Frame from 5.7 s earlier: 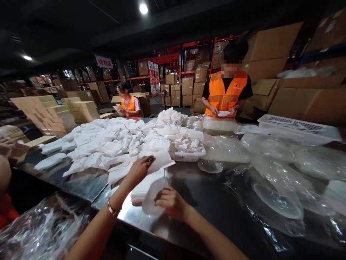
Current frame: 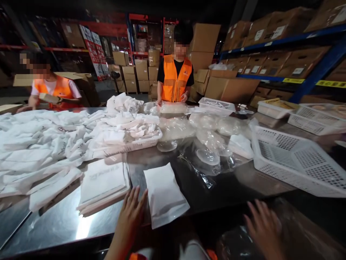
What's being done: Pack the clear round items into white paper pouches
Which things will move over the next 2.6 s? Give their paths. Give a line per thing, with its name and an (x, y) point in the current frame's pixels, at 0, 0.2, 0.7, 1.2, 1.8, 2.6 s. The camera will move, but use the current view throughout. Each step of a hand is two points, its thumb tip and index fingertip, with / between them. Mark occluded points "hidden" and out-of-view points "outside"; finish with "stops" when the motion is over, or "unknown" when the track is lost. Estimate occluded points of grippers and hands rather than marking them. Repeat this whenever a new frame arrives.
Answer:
white paper pouch: (165, 194) (166, 195) (167, 222) (162, 183) (162, 190) (164, 196)
left hand: (138, 209)/(147, 193) (150, 203)/(165, 194) (145, 194)/(149, 198) (152, 199)/(162, 199) (149, 212)/(160, 195) (146, 194)/(149, 202)
right hand: (244, 214)/(241, 202) (188, 193)/(180, 195) (182, 178)/(170, 177) (178, 191)/(169, 188) (180, 202)/(169, 196) (179, 187)/(177, 190)

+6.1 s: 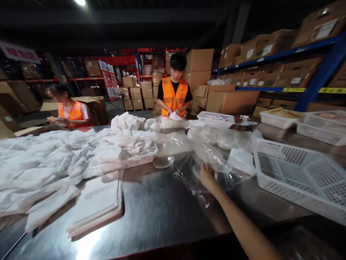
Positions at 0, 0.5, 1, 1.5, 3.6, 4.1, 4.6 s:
clear round item: (203, 172) (199, 174) (186, 169) (150, 182) hidden hidden hidden
white paper pouch: (98, 199) (98, 199) (99, 194) (102, 188) (145, 183) (158, 197) (160, 186)
clear plastic bag of round items: (208, 165) (203, 164) (198, 164) (201, 165) stops
right hand: (198, 167)/(198, 165) (204, 164)/(203, 167) (192, 176)/(187, 172) (157, 187)/(148, 185) (145, 195)/(145, 196) unknown

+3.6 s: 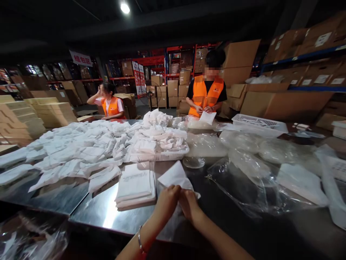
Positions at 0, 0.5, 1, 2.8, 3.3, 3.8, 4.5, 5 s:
white paper pouch: (177, 181) (190, 198) (192, 187) (195, 203) (186, 189) (184, 190) (191, 216) (189, 208)
left hand: (175, 191)/(179, 193) (175, 207)/(174, 195) (178, 206)/(175, 195) (178, 203)/(194, 203) (179, 180)/(175, 193) (176, 180)/(178, 189) (174, 231)/(185, 223) (173, 202)/(174, 212)

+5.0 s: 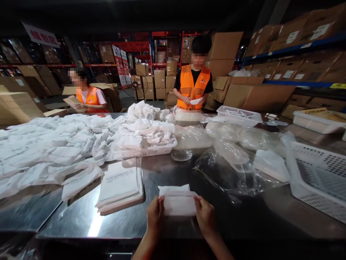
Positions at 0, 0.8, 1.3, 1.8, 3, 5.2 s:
white paper pouch: (178, 201) (176, 208) (177, 201) (115, 171) hidden hidden
clear round item: hidden hidden hidden hidden (203, 169) (194, 180)
white paper pouch: (119, 183) (119, 183) (119, 183) (119, 183) (118, 181) (169, 187)
left hand: (162, 198)/(163, 207) (148, 204)/(152, 195) (169, 201)/(166, 185) (109, 178)/(121, 173) (114, 192)/(120, 193) (159, 200)/(168, 191)
right hand: (194, 197)/(193, 207) (192, 195)/(194, 206) (182, 196)/(181, 186) (200, 184)/(198, 178) (195, 174)/(193, 173) (192, 190)/(191, 187)

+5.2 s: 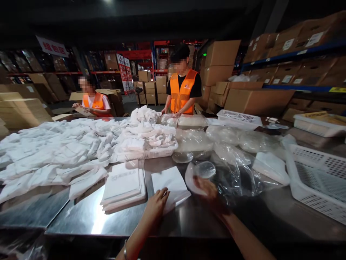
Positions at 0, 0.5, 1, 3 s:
white paper pouch: (170, 187) (171, 179) (175, 187) (173, 190)
left hand: (161, 201)/(170, 191) (169, 204)/(180, 189) (165, 204)/(163, 199) (162, 207)/(159, 196)

